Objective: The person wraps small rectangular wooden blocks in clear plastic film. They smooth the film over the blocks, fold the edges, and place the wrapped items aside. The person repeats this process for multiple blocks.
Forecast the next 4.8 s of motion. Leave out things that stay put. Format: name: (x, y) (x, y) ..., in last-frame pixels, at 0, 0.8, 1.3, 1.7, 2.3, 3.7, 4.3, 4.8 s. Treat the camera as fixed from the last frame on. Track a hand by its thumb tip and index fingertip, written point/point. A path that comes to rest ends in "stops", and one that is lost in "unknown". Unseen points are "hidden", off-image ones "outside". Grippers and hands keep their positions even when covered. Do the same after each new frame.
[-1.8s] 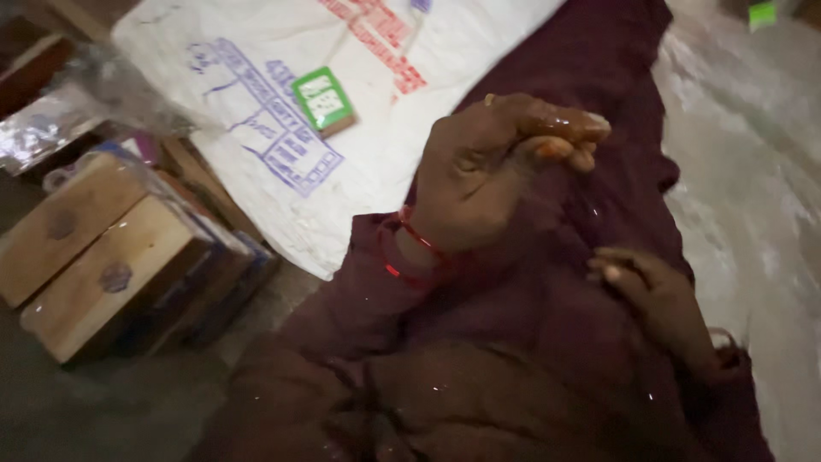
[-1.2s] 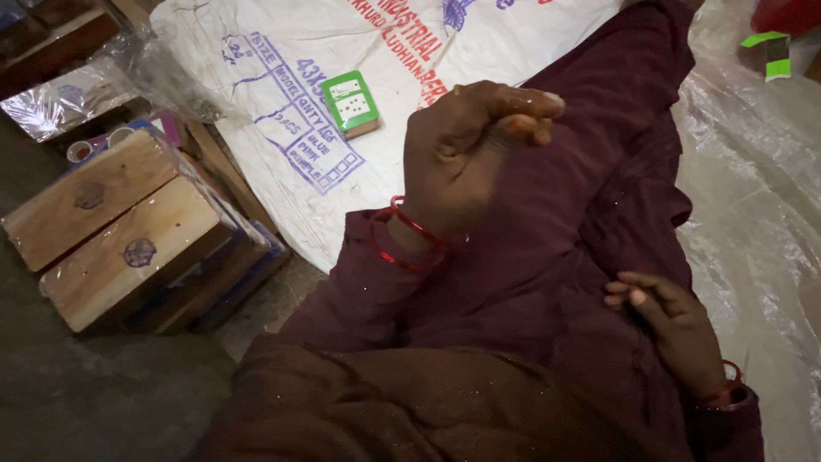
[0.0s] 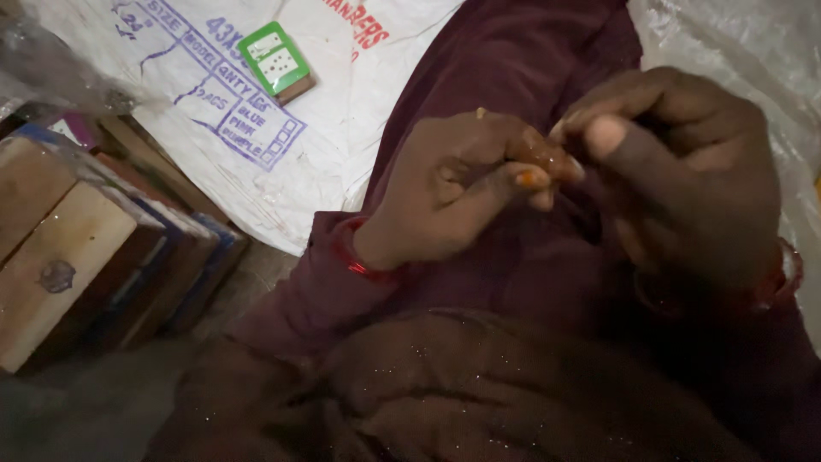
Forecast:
left hand: (537, 166)/(558, 172) (540, 178)/(547, 184) (536, 180)/(544, 187) (539, 187)/(556, 186) (540, 181)/(551, 193) (553, 190)/(550, 202) (551, 189)/(553, 199) (533, 189)/(555, 197)
right hand: (610, 125)/(589, 134) (576, 155)/(573, 175) (568, 163)/(563, 174) (579, 155)/(574, 175) (574, 158)/(574, 179) (579, 172)/(577, 186) (576, 174)/(573, 194) (589, 175)/(577, 198)

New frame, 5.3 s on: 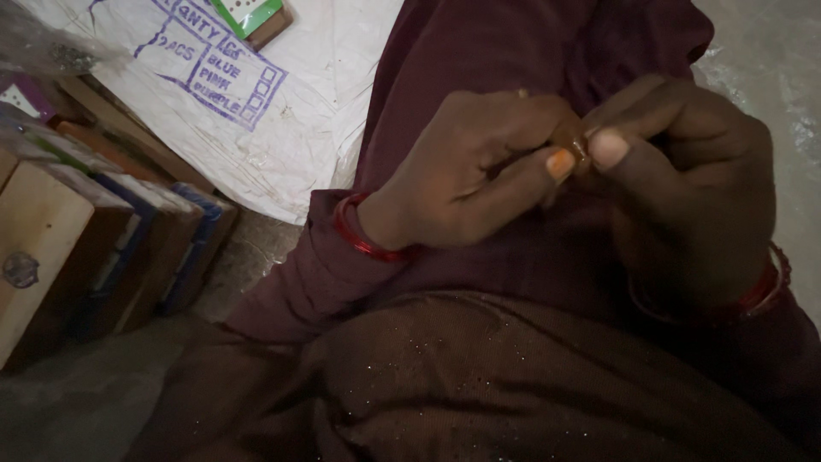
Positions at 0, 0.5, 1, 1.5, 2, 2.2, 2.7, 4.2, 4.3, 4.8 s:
left hand: (565, 157)/(573, 173) (553, 133)/(577, 171) (554, 139)/(519, 89) (478, 97)/(422, 62) (443, 51)/(391, 47) (438, 40)/(382, 46) (456, 54)/(397, 89) (542, 170)/(474, 185) (545, 166)/(477, 186) (533, 182)/(487, 199)
right hand: (610, 142)/(605, 162) (632, 139)/(602, 164) (617, 125)/(604, 135) (622, 137)/(607, 143) (619, 144)/(604, 143) (619, 144)/(605, 142) (619, 144)/(605, 140) (604, 132)/(584, 124) (602, 131)/(584, 123) (603, 138)/(591, 138)

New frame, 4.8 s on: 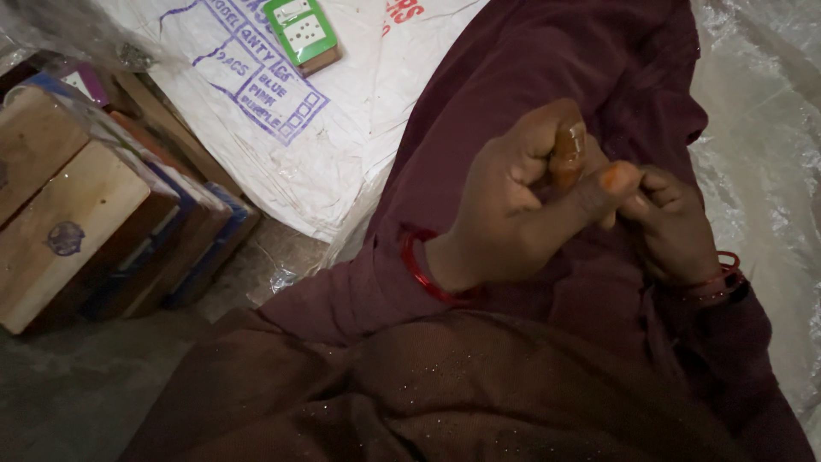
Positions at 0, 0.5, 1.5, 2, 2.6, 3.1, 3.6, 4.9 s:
left hand: (621, 183)/(567, 198) (629, 183)/(595, 197) (674, 329)/(680, 280) (657, 361)/(683, 285) (655, 355)/(683, 301) (664, 341)/(700, 276) (744, 333)/(771, 280) (739, 241)/(715, 199)
right hand: (620, 188)/(608, 187) (625, 189)/(616, 186) (720, 231)/(616, 222) (722, 247)/(632, 236) (705, 266)/(630, 244) (721, 248)/(622, 218) outside/(698, 210) (738, 187)/(668, 127)

